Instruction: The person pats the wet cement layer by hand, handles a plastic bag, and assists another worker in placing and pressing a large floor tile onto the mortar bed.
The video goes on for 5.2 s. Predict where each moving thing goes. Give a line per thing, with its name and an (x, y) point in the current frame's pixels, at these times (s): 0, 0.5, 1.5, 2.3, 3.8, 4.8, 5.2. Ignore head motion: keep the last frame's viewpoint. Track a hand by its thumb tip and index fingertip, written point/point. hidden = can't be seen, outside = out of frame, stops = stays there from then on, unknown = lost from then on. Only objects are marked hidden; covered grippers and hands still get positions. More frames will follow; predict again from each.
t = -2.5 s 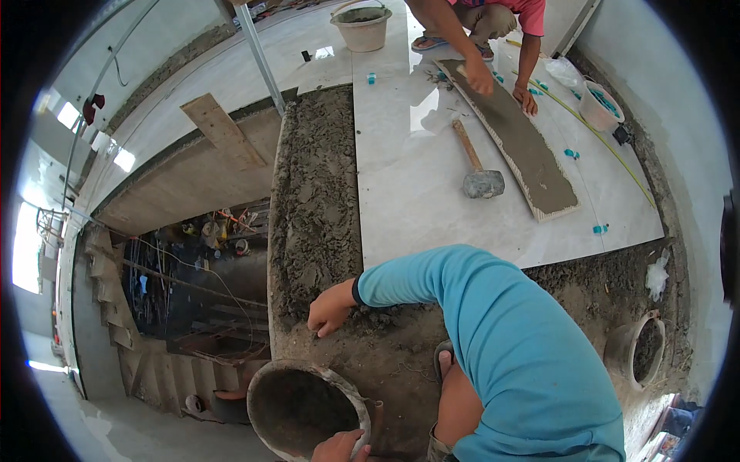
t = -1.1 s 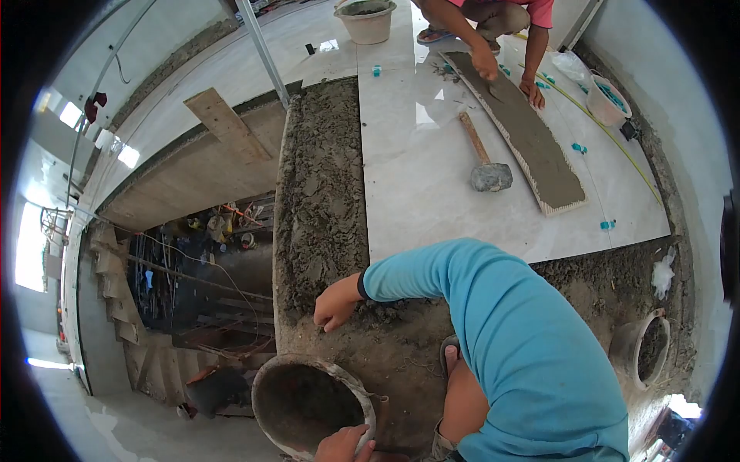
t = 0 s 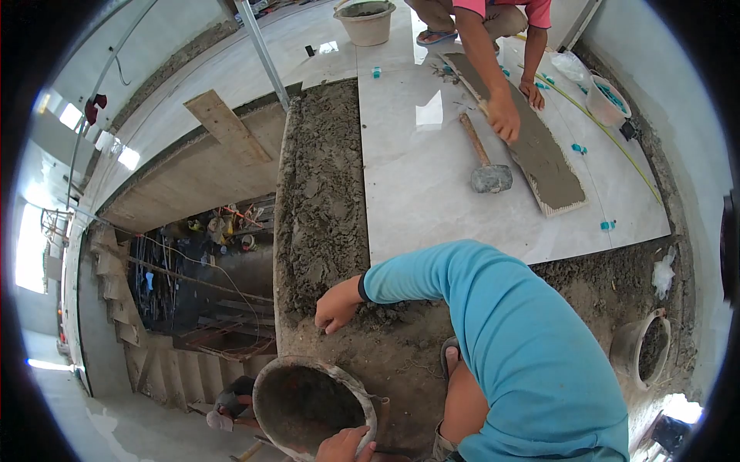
larger cement-stained bucket with handle grip: (314, 409) (314, 409) (314, 409) (301, 423) (288, 415) (312, 414) (316, 414)

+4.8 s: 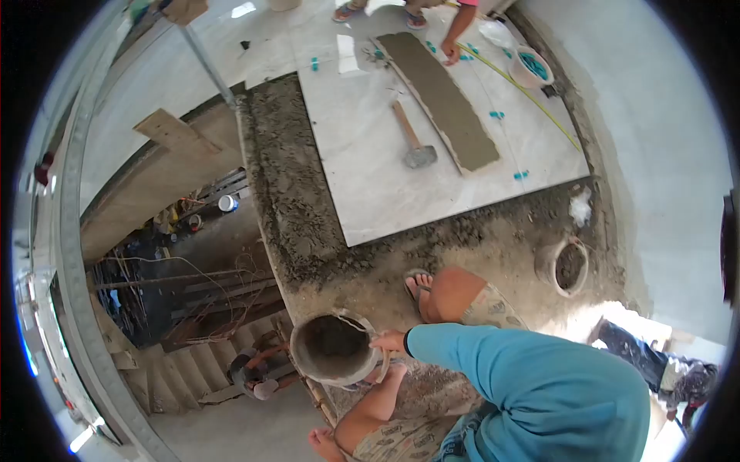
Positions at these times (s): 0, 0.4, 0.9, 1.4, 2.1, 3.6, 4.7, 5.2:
larger cement-stained bucket with handle grip: (336, 348) (349, 341) (497, 262) (625, 279) (543, 394) (633, 319) (629, 335) (627, 337)
left hand: (315, 431)/(319, 430) outside outside (309, 429)/(330, 425) (297, 372)/(311, 377) (421, 393)/(424, 390) (457, 449)/(457, 449) (522, 369)/(518, 370)
right hand: (371, 349)/(380, 352) (344, 345)/(353, 353) (500, 273)/(513, 286) (620, 274)/(614, 288) (568, 401)/(554, 414) (641, 328)/(641, 339) (643, 338)/(640, 352) (639, 347)/(635, 359)

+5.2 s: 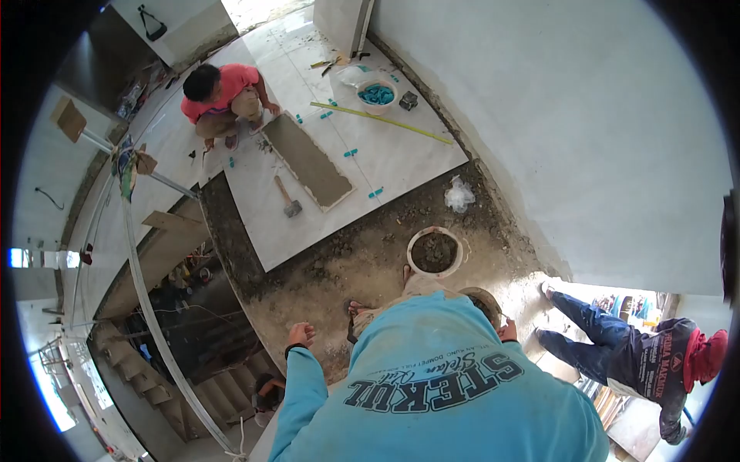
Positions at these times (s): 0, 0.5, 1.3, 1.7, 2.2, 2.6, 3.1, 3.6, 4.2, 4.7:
larger cement-stained bucket with handle grip: (481, 307) (487, 309) (497, 345) (501, 360) (523, 302) (534, 282) (520, 274) (519, 288) (525, 279) (509, 248)
left hand: (303, 323)/(306, 324) (343, 281)/(346, 283) (327, 327)/(331, 333) (339, 265)/(340, 267) (396, 268)/(394, 273) (426, 262)/(423, 267) (402, 371)/(403, 372) (420, 385)/(419, 384) (420, 354)/(420, 354) (439, 390)/(442, 388)
right hand: (509, 316)/(502, 328) (521, 325)/(515, 334) (497, 351)/(491, 354) (512, 351)/(506, 359) (545, 310)/(543, 321) (560, 286)/(563, 293) (549, 279)/(551, 284) (537, 289)/(537, 295) (548, 274)/(549, 278) (529, 236)/(531, 241)

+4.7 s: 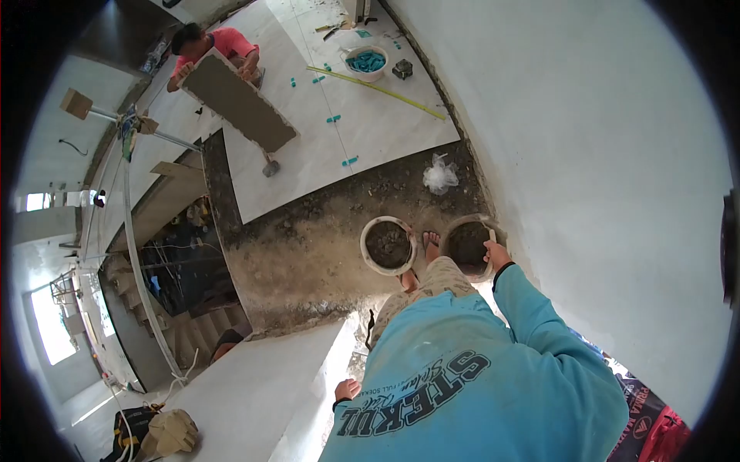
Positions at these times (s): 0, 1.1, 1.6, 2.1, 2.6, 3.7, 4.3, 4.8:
larger cement-stained bucket with handle grip: (472, 246) (358, 206) (345, 215) stops
crumpled clear plastic bag: (439, 174) (439, 174) (439, 174) (426, 203) (448, 185) (459, 179) (444, 235) (460, 182)
left hand: (348, 373)/(354, 372) (341, 295)/(337, 293) (377, 294)/(371, 293) (368, 297)/(365, 296) (371, 294)/(368, 295) (368, 292)/(366, 293) (366, 295)/(364, 297) (381, 297)/(378, 298)
right hand: (484, 240)/(486, 246) (343, 200)/(352, 207) (405, 182)/(416, 176) (425, 213)/(427, 205) (446, 195)/(449, 185) (459, 182)/(464, 180) (446, 238)/(448, 231) (466, 182)/(469, 171)

